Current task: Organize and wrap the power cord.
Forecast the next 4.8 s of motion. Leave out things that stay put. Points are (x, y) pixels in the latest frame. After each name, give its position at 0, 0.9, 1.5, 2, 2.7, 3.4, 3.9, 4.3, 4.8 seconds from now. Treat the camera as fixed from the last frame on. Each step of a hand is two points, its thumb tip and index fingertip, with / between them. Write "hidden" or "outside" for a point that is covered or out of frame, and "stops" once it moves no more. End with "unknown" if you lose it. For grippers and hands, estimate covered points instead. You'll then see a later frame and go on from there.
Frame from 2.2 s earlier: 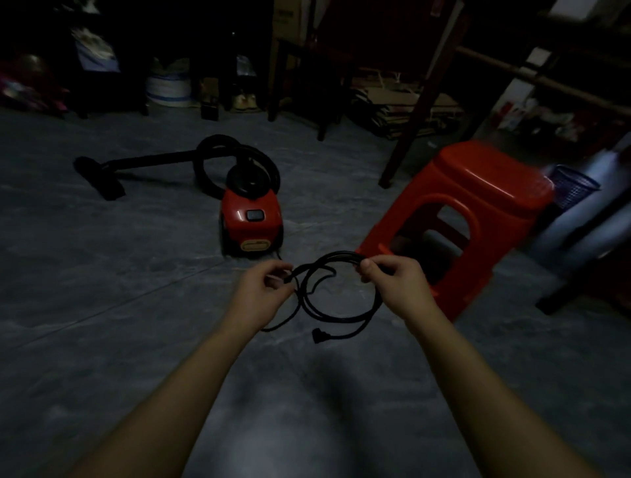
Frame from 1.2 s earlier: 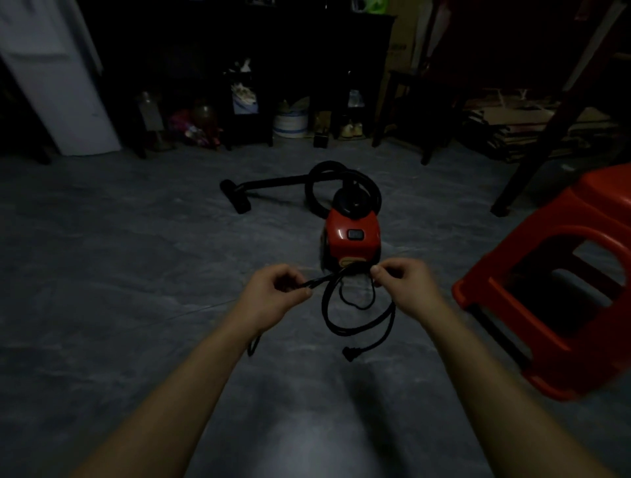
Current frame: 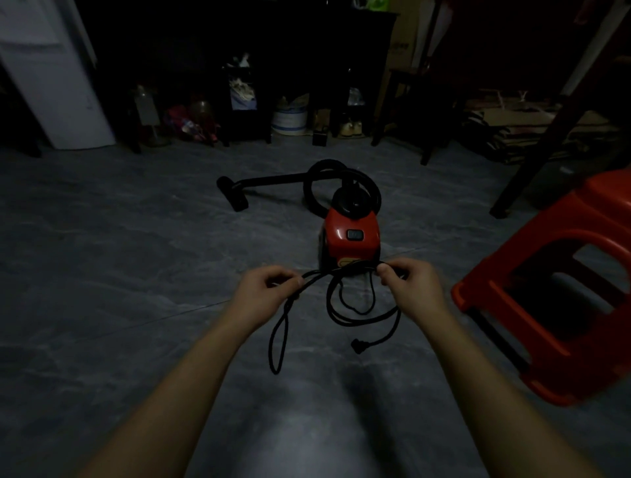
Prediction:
black vacuum power cord: (347, 298) (339, 296) (345, 291) (344, 304) (339, 328) (342, 315) (359, 325) (355, 335) (350, 334)
left hand: (300, 279)/(302, 281) (276, 277)/(284, 287) (281, 286)/(282, 306) (288, 294)/(283, 286) (306, 314)/(300, 301) (307, 295)/(308, 296) (269, 323)/(268, 319) (246, 355)/(258, 339) (300, 313)/(300, 337)
right hand: (380, 264)/(377, 269) (366, 260)/(361, 265) (371, 261)/(366, 263) (367, 279)/(364, 283) (352, 295)/(352, 299) (361, 298)/(358, 302) (397, 309)/(398, 317) (379, 313)/(382, 321) (373, 318)/(371, 319)

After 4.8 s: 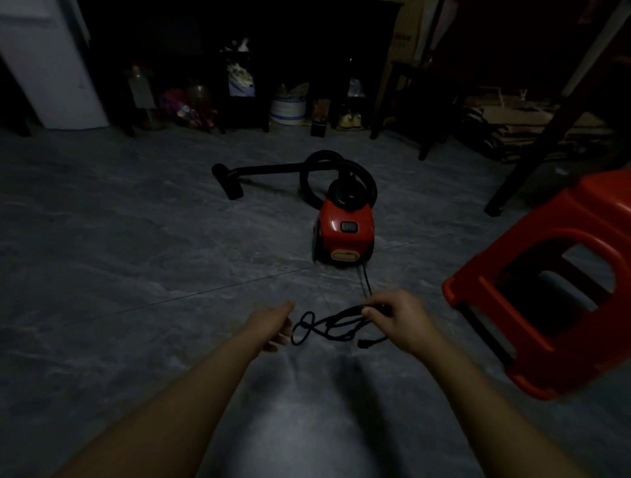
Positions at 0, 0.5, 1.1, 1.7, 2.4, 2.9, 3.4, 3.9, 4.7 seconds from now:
black vacuum power cord: (340, 323) (342, 324) (348, 314) (363, 316) (354, 314) (318, 292) (299, 266) (282, 281) (286, 252)
left hand: (291, 302)/(290, 325) (299, 317)/(297, 315) (270, 295)/(277, 300) (212, 313)/(216, 316) (264, 309)/(264, 313) (312, 285)/(312, 273) (271, 236)/(286, 239) (256, 268)/(264, 259) (248, 237)/(256, 229)
right hand: (364, 309)/(361, 310) (368, 305)/(365, 304) (384, 295)/(384, 294) (416, 308)/(417, 314) (386, 291)/(386, 294) (330, 267)/(326, 270) (328, 230)/(321, 237) (304, 247)/(301, 249) (315, 277)/(315, 285)

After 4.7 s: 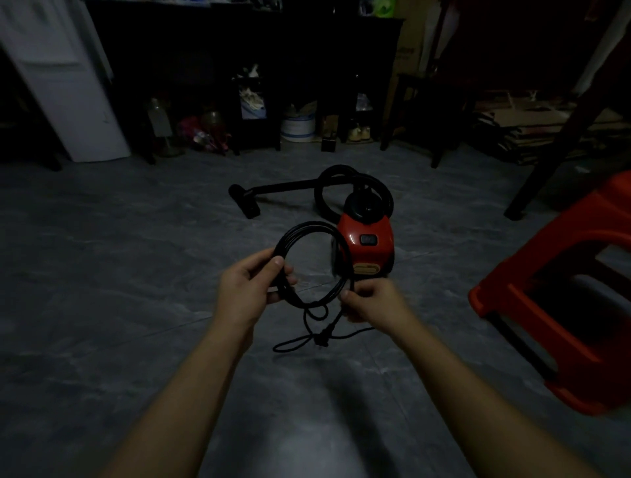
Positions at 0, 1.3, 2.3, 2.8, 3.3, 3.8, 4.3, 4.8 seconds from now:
black vacuum power cord: (314, 271) (301, 296) (300, 267) (309, 267) (290, 250) (294, 246) (295, 255) (292, 284)
left hand: (277, 259)/(284, 250) (318, 275)/(320, 278) (266, 254)/(278, 250) (272, 253)/(287, 249) (256, 254)/(268, 250) (262, 255)/(273, 251) (266, 260)/(275, 260) (295, 273)/(294, 268)
right hand: (342, 294)/(343, 302) (315, 294)/(320, 287) (337, 300)/(339, 289) (329, 309)/(330, 302) (338, 277)/(337, 272) (327, 274)/(325, 271) (328, 284)/(334, 278) (313, 298)/(311, 297)

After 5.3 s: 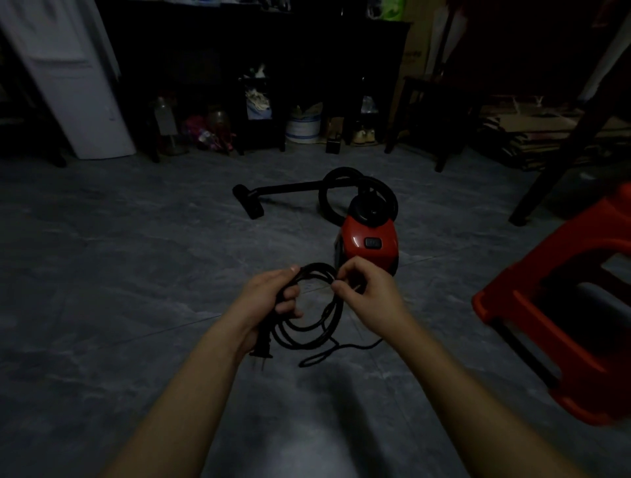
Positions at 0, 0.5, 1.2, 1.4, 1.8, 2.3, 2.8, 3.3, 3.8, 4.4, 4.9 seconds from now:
black vacuum power cord: (308, 307) (296, 293) (297, 323) (302, 318) (299, 297) (301, 289) (321, 294) (319, 297) (334, 292) (317, 306) (305, 304)
left hand: (299, 266)/(305, 281) (275, 255)/(296, 263) (303, 278)/(309, 286) (302, 273)/(312, 283) (281, 255)/(293, 264) (276, 249)/(290, 253) (296, 265)/(300, 256) (288, 269)/(299, 272) (303, 268)/(298, 278) (321, 271)/(312, 284) (300, 279)/(310, 289)
right hand: (332, 284)/(339, 280) (346, 278)/(346, 288) (326, 280)/(328, 283) (331, 275)/(336, 277) (340, 293)/(336, 290) (336, 283)/(335, 280) (348, 277)/(345, 285) (348, 272)/(342, 283) (355, 264)/(344, 275) (322, 288)/(311, 285) (316, 302)/(307, 282)

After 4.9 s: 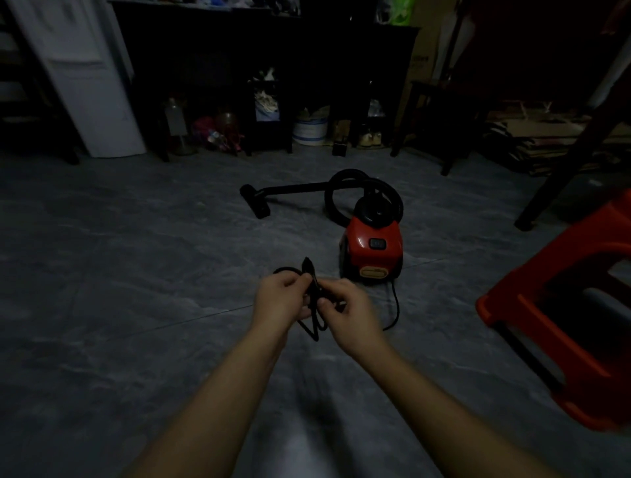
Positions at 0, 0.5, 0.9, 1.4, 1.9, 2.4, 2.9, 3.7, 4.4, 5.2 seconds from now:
black vacuum power cord: (311, 299) (307, 279) (301, 265) (305, 267) (321, 273) (334, 274) (320, 283) (326, 297) (341, 310) (365, 321)
left hand: (306, 274)/(315, 284) (297, 260)/(304, 263) (278, 247)/(285, 247) (278, 247)/(287, 244) (290, 253)/(303, 246) (305, 258)/(314, 249) (288, 271)/(299, 267) (303, 293)/(294, 275) (333, 287)/(322, 289) (363, 294)/(367, 289)
right hand: (321, 297)/(313, 277) (332, 287)/(329, 274) (346, 295)/(340, 285) (344, 303)/(342, 301) (350, 302)/(344, 287) (342, 291)/(329, 286) (359, 269)/(347, 268) (345, 285)/(344, 272) (349, 288)/(341, 278) (369, 290)/(366, 285)

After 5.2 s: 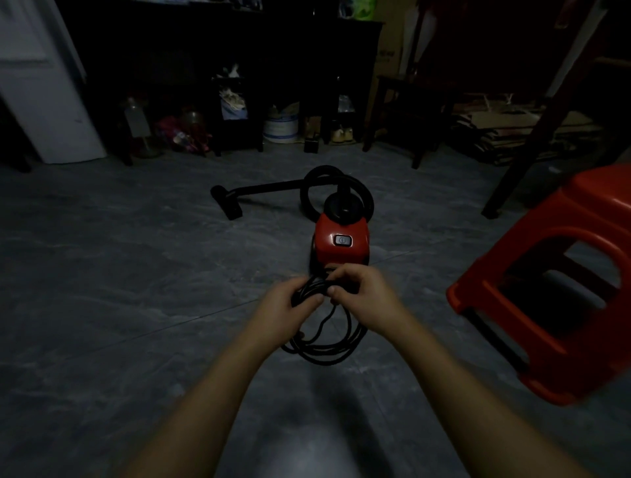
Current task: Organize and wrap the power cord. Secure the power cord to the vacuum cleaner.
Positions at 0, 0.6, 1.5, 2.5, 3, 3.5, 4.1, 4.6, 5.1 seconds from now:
black vacuum power cord: (326, 320) (344, 286) (319, 245) (324, 251) (325, 234) (328, 234) (325, 237) (314, 216) (317, 217)
left hand: (323, 293)/(327, 287) (322, 265)/(328, 273) (310, 230)/(310, 221) (321, 233)/(316, 224) (318, 210)/(309, 211) (318, 219)/(311, 212) (323, 216)/(316, 216) (299, 194)/(294, 200) (302, 200)/(304, 197)
right hand: (329, 288)/(327, 283) (361, 259)/(355, 267) (344, 237)/(337, 232) (335, 223)/(330, 222) (336, 204)/(334, 207) (339, 208)/(338, 213) (324, 196)/(323, 212) (335, 194)/(323, 207) (333, 192)/(329, 201)

